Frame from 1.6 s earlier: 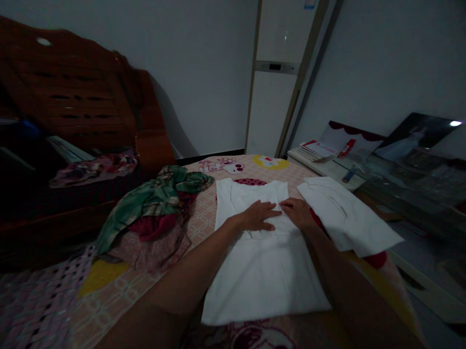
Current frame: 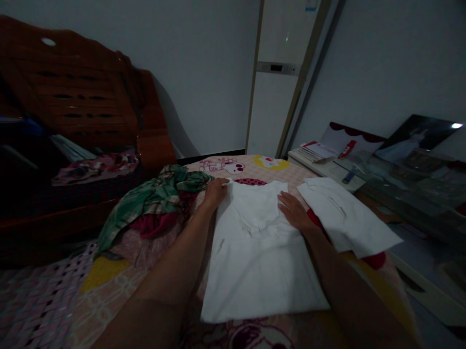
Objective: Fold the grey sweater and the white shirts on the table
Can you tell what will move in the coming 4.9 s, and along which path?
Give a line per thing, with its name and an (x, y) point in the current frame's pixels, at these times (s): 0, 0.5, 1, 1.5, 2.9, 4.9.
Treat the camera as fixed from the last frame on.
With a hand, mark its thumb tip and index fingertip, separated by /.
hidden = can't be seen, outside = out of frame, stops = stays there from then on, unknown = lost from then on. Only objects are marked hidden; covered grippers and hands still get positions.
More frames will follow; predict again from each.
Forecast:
white shirt: (259, 247) (259, 247) (259, 247) (258, 247) (261, 242) (256, 214)
left hand: (224, 188)/(229, 182) (224, 189)/(229, 184) (223, 189)/(227, 182) (227, 188)/(230, 180) (234, 247)/(237, 241) (218, 221)/(218, 219)
right hand: (278, 204)/(274, 197) (245, 226)/(236, 218) (256, 213)/(253, 211) (254, 217)/(248, 210) (297, 242)/(292, 238) unknown

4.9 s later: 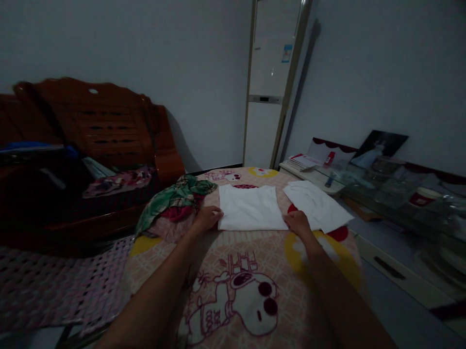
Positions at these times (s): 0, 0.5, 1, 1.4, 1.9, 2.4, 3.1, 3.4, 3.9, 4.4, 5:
white shirt: (250, 208) (250, 209) (250, 211) (250, 212) (250, 211) (249, 211) (248, 215) (249, 216) (252, 217) (251, 212) (251, 218)
left hand: (221, 214)/(220, 214) (230, 220)/(229, 209) (227, 221)/(227, 216) (223, 222)/(222, 212) (255, 237)/(253, 217) (242, 219)/(240, 207) (228, 198)/(224, 192) (229, 193)/(227, 185) (229, 195)/(228, 186) (229, 191)/(229, 185) (227, 224)/(234, 219)

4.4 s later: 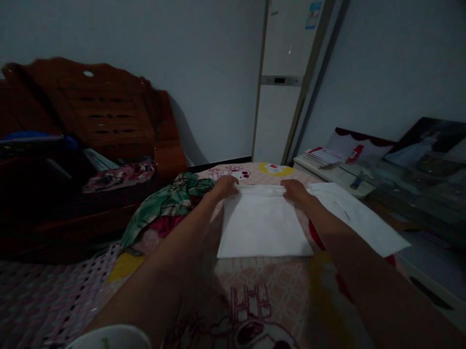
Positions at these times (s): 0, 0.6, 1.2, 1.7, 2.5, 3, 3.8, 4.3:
white shirt: (262, 220) (262, 231) (266, 236) (262, 231) stops
left hand: (236, 193)/(237, 185) (232, 238)/(241, 232) (245, 227)/(247, 226) (264, 242)/(266, 221) (249, 227)/(251, 214) (250, 228)/(251, 212) (250, 227)/(252, 212) (262, 236)/(266, 218)
right hand: (287, 193)/(281, 187) (304, 238)/(294, 234) (292, 232)/(287, 230) (273, 229)/(271, 215) (282, 226)/(278, 216) (281, 227)/(278, 216) (282, 228)/(278, 216) (270, 231)/(268, 216)

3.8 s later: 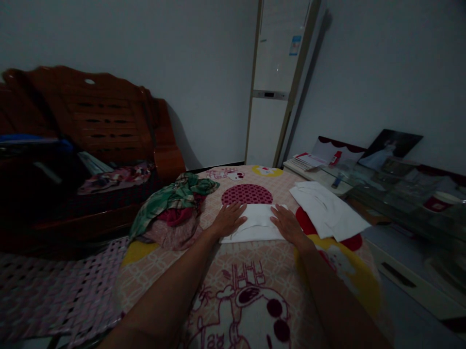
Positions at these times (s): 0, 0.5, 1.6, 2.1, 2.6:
left hand: (245, 218)/(246, 206) (255, 224)/(259, 209) (247, 214)/(248, 201) (227, 209)/(225, 205) (231, 206)/(225, 206)
right hand: (273, 218)/(270, 209) (263, 220)/(261, 208) (277, 211)/(278, 205) (283, 211)/(285, 209) (283, 212)/(283, 210)

